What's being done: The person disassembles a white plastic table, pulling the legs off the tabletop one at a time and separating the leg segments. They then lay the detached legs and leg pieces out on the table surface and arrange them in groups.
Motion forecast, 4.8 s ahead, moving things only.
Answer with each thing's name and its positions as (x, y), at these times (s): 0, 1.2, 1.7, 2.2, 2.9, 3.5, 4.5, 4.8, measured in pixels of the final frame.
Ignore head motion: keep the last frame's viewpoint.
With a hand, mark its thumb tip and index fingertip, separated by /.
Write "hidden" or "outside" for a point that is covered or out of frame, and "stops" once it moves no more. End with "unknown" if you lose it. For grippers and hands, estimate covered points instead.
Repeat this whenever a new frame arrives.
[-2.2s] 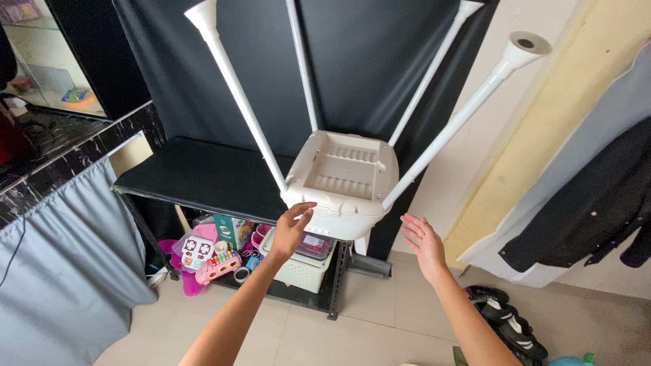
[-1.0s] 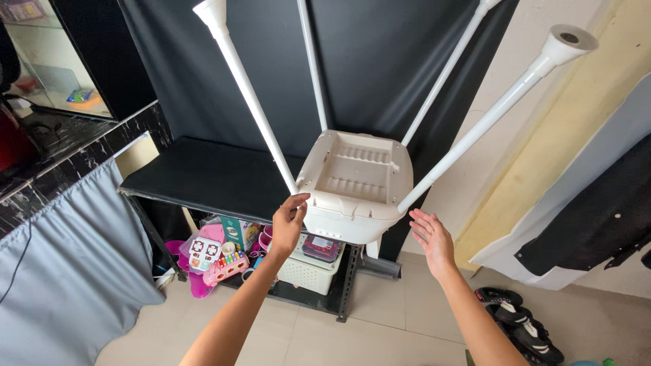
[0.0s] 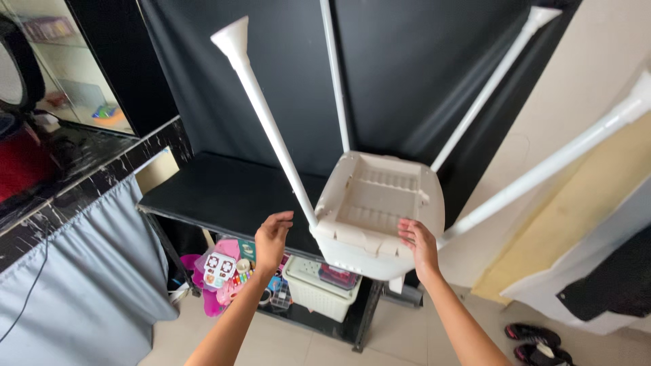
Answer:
white leg tube with flared foot: (260, 107) (269, 109) (271, 104) (271, 104) (267, 106) (266, 101) (239, 150) (239, 178)
left hand: (287, 223)/(292, 213) (297, 158)/(292, 149) (299, 157)/(293, 148) (299, 156)/(295, 146) (291, 133)/(295, 147) (290, 128)/(296, 144) (262, 167)/(257, 188) (260, 193)/(251, 200)
right hand: (412, 224)/(402, 221) (296, 191)/(306, 189) (300, 190)/(309, 188) (299, 191)/(308, 188) (298, 191)/(307, 188) (296, 192)/(307, 186) (301, 169)/(312, 150) (300, 168)/(302, 153)

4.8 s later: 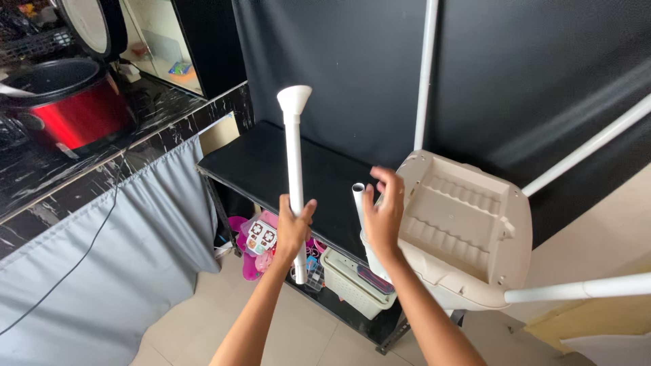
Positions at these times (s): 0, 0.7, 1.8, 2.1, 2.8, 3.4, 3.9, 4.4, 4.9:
white leg tube with flared foot: (295, 183) (306, 163) (331, 150) (393, 88) stops
white leg tube with flared foot: (429, 39) (429, 39) (429, 39) (432, 28) (439, 1) outside outside stops
left hand: (315, 201)/(303, 206) (317, 196)/(311, 191) (348, 194)/(342, 180) (387, 135)/(388, 127) (439, 56)/(427, 48) (435, 47)/(434, 44) (437, 53)/(433, 49) (437, 48)/(436, 45) (437, 45)/(436, 46)
right hand: (369, 187)/(375, 170) (306, 219)/(309, 211) (318, 212)/(324, 206) (373, 220)/(370, 225) (441, 87)/(425, 90) (431, 84)/(417, 88) stops

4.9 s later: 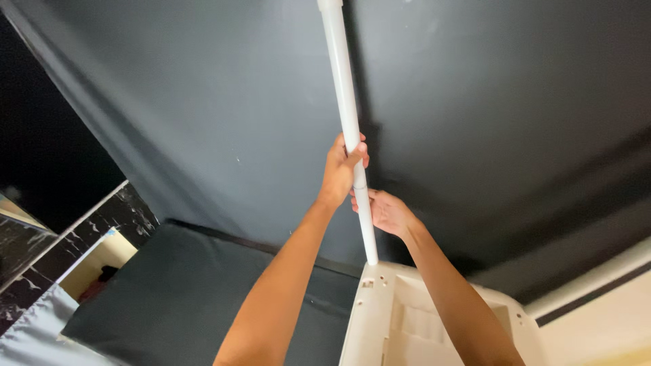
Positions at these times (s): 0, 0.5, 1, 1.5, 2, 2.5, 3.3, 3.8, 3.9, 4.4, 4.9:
white leg tube with flared foot: (345, 89) (341, 86) (336, 89) (342, 93) (323, 87) (328, 87) (323, 84) (310, 74) (264, 37) (243, 89) (250, 266)
left hand: (363, 142)/(362, 139) (364, 137)/(360, 138) (356, 132)/(354, 135) (359, 137)/(358, 139) (354, 165)/(354, 153) (340, 176)/(339, 174) (338, 177)/(335, 165) (305, 118)/(303, 105) (303, 122)/(301, 108) (302, 168)/(303, 160) (266, 299)/(286, 298)
right hand: (369, 189)/(353, 191) (366, 188)/(355, 194) (364, 189)/(352, 194) (365, 192)/(356, 197) (361, 192)/(348, 191) (358, 191)/(342, 188) (361, 191)/(341, 189) (361, 185)/(342, 188) (362, 180)/(341, 186) (349, 199)/(362, 173) (349, 273)/(344, 258)

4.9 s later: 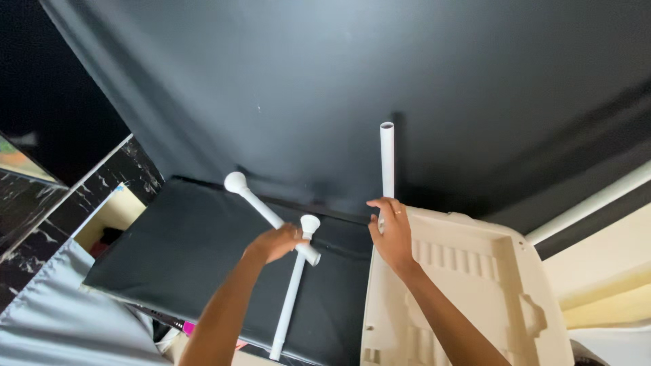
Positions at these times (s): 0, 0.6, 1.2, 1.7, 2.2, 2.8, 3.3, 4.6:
white leg tube with flared foot: (272, 217) (276, 261) (273, 272) stops
left hand: (289, 246)/(307, 245) (263, 305)/(275, 307) (267, 271)/(267, 252) (507, 353)/(535, 343) outside outside outside outside
right hand: (373, 218)/(370, 204) (375, 252)/(369, 236) (445, 310)/(445, 291) outside outside outside outside outside

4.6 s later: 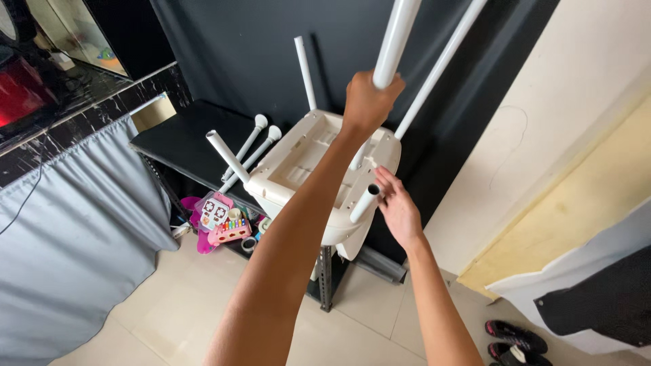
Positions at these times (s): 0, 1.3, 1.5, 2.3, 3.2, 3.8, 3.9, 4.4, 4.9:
white leg tube with flared foot: (388, 63) (226, 158) (231, 160) stops
white leg tube with flared foot: (453, 43) (453, 43) (453, 43) (453, 43) (453, 43) (453, 43) (453, 43) (453, 43) outside
left hand: (401, 79)/(396, 90) (227, 158)/(223, 156) (233, 159)/(226, 155) (230, 167)/(228, 162) (252, 91)/(257, 85) (363, 112)/(372, 110) (384, 111)/(391, 109) (437, 95)/(434, 79) (460, 61)/(444, 65)
right hand: (400, 180)/(381, 166) (216, 178)/(222, 176) (224, 180)/(231, 178) (238, 167)/(238, 169) (198, 150)/(199, 152) (437, 115)/(426, 117) (452, 127)/(441, 137) (441, 114)/(437, 114) (425, 102)/(410, 101)

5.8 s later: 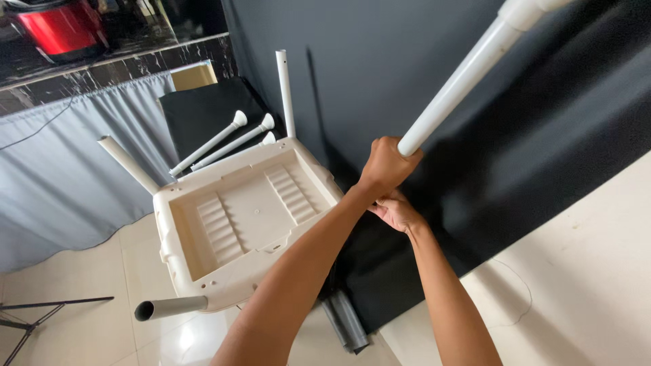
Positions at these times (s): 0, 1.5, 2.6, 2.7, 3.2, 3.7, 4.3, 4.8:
white leg tube with flared foot: (456, 89) (455, 82) (313, 56) (279, 50) (81, 38) (93, 67) (222, 142) (235, 157)
left hand: (420, 156)/(412, 159) (422, 146)/(410, 149) (339, 79)/(329, 93) (310, 60)/(301, 79) (113, 29)/(124, 41) (121, 79)/(129, 87) (235, 162)/(236, 158) (242, 181)/(249, 168)
right hand: (376, 199)/(369, 189) (383, 194)/(368, 183) (409, 190)/(404, 173) (419, 202)/(420, 183) (67, 272)/(72, 254) (100, 172)/(108, 153) (139, 166)/(169, 146) (144, 179)/(169, 162)

